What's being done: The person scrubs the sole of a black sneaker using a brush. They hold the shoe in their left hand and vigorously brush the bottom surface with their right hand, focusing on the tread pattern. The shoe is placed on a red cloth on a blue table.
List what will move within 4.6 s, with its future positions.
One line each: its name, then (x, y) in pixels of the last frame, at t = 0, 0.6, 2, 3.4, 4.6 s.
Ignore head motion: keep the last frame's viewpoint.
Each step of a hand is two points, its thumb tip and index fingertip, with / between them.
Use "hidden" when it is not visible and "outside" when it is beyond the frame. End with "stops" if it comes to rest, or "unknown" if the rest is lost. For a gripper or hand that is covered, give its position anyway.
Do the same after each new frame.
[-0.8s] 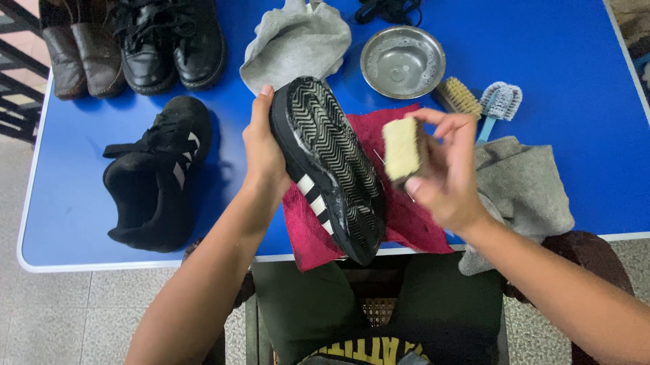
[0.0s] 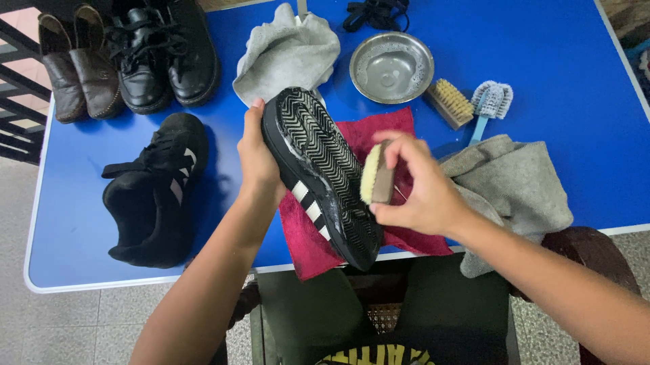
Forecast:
wooden brush with pale yellow bristles: (378, 173) (367, 180) (377, 177) (385, 160) (374, 176)
left hand: (262, 96)/(285, 119) (259, 94)/(283, 117) (267, 96)/(279, 123) (269, 98)/(284, 129) (271, 107)/(284, 129)
right hand: (376, 211)/(392, 168) (358, 220)/(391, 180) (366, 196)/(404, 174) (376, 188)/(411, 162) (358, 207)/(402, 170)

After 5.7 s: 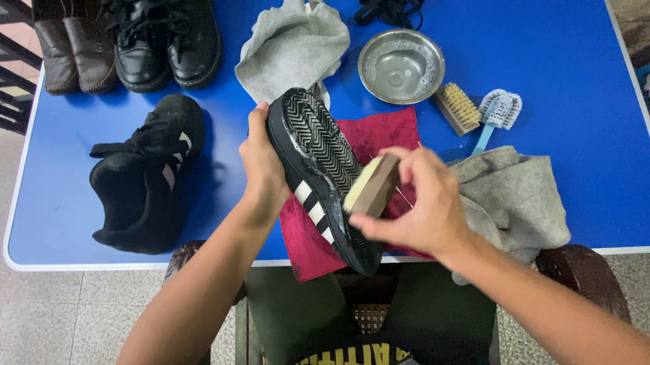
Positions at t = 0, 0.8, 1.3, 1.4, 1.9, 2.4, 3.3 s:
black sneaker with white stripes: (322, 178) (326, 177) (334, 182) (336, 188) (339, 193) (356, 186) (329, 178)
wooden brush with pale yellow bristles: (372, 187) (409, 142) (410, 137) (409, 134) (389, 92) (330, 154) (358, 168)
left hand: (268, 99)/(285, 126) (277, 93)/(298, 112) (281, 98)/(292, 127) (282, 109)/(297, 123) (295, 114)/(292, 149) (287, 104)/(286, 136) (281, 98)/(298, 119)
right hand: (355, 219)/(405, 182) (429, 126)/(413, 140) (402, 155)/(445, 142) (394, 162)/(447, 140) (369, 123)/(438, 102) (312, 206)/(380, 156) (332, 197)/(399, 175)

